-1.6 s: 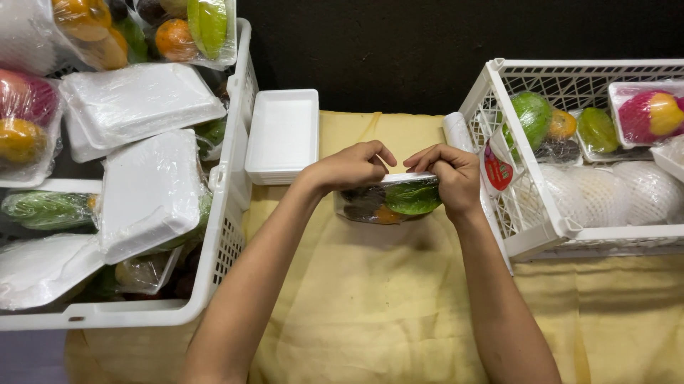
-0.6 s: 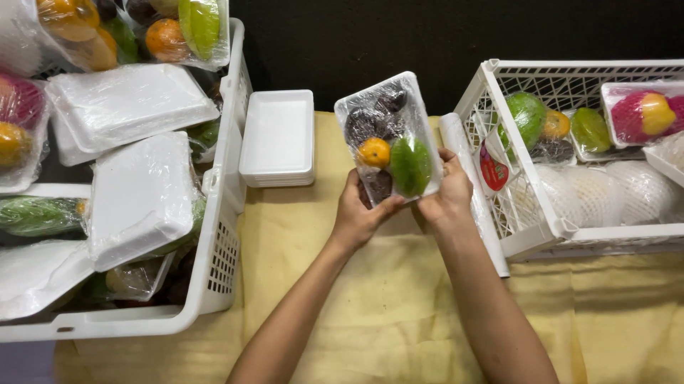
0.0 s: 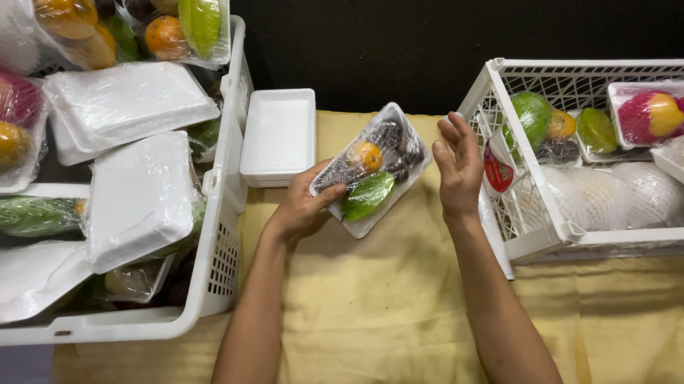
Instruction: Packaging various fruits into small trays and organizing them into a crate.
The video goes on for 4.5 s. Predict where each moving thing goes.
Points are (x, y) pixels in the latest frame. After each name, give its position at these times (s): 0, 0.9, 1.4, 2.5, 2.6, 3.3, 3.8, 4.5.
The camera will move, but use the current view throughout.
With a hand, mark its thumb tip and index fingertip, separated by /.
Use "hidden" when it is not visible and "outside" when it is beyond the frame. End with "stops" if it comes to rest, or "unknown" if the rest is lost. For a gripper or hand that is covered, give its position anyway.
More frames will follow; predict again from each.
plastic-wrapped white tray of starfruit, orange and dark fruits: (371, 170) (390, 191) (391, 196) (389, 200) (387, 197) (389, 202) (384, 207) (384, 208)
left hand: (356, 189)/(360, 162) (377, 183)/(375, 169) (386, 178)/(377, 176) (383, 164)/(376, 164) (386, 162)/(379, 162) (386, 170)/(384, 168) (380, 158)/(377, 161) (383, 163)/(371, 167)
right hand: (438, 144)/(453, 113) (407, 158)/(406, 150) (409, 161)/(407, 156) (410, 158)/(404, 156) (407, 168)/(399, 165) (415, 154)/(419, 161) (418, 149)/(423, 157) (415, 146)/(422, 151)

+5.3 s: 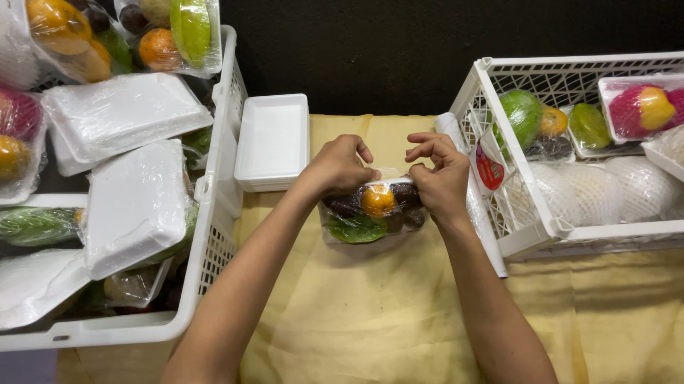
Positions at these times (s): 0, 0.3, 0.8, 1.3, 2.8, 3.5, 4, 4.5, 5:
plastic-wrapped white tray of starfruit, orange and dark fruits: (374, 211) (374, 211) (373, 211) (375, 214) (379, 209) (373, 178) (378, 174) (377, 169) (375, 175)
left hand: (371, 176)/(368, 167) (377, 177)/(381, 174) (384, 165)/(388, 179) (392, 181)/(383, 187) (367, 179)/(378, 176) (311, 157)/(343, 156) (315, 161)/(347, 159) (332, 163)/(346, 168) (333, 161)/(353, 163)
right hand: (418, 170)/(410, 159) (419, 165)/(406, 166) (420, 164)/(401, 165) (426, 164)/(405, 166) (422, 145)/(409, 176) (432, 136)/(407, 138) (440, 136)/(404, 139) (401, 162)/(437, 123) (363, 212)/(377, 139)

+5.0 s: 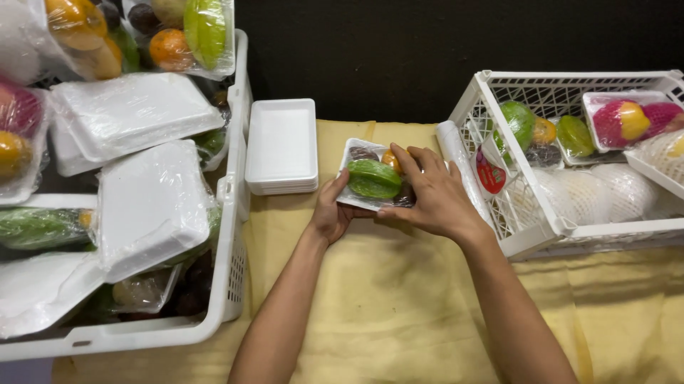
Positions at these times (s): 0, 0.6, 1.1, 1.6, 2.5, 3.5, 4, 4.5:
plastic-wrapped white tray of starfruit, orange and dark fruits: (389, 179) (400, 192) (519, 167) (577, 183) (603, 190) (585, 195) stops
left hand: (349, 165)/(366, 168) (346, 170)/(377, 171) (336, 165)/(375, 172) (341, 166)/(374, 174) (356, 172)/(377, 176) (377, 188)/(385, 182) (408, 293)/(404, 261) (167, 338)/(145, 286)
right hand: (379, 215)/(392, 145) (393, 235)/(386, 150) (520, 225)/(507, 99) unknown

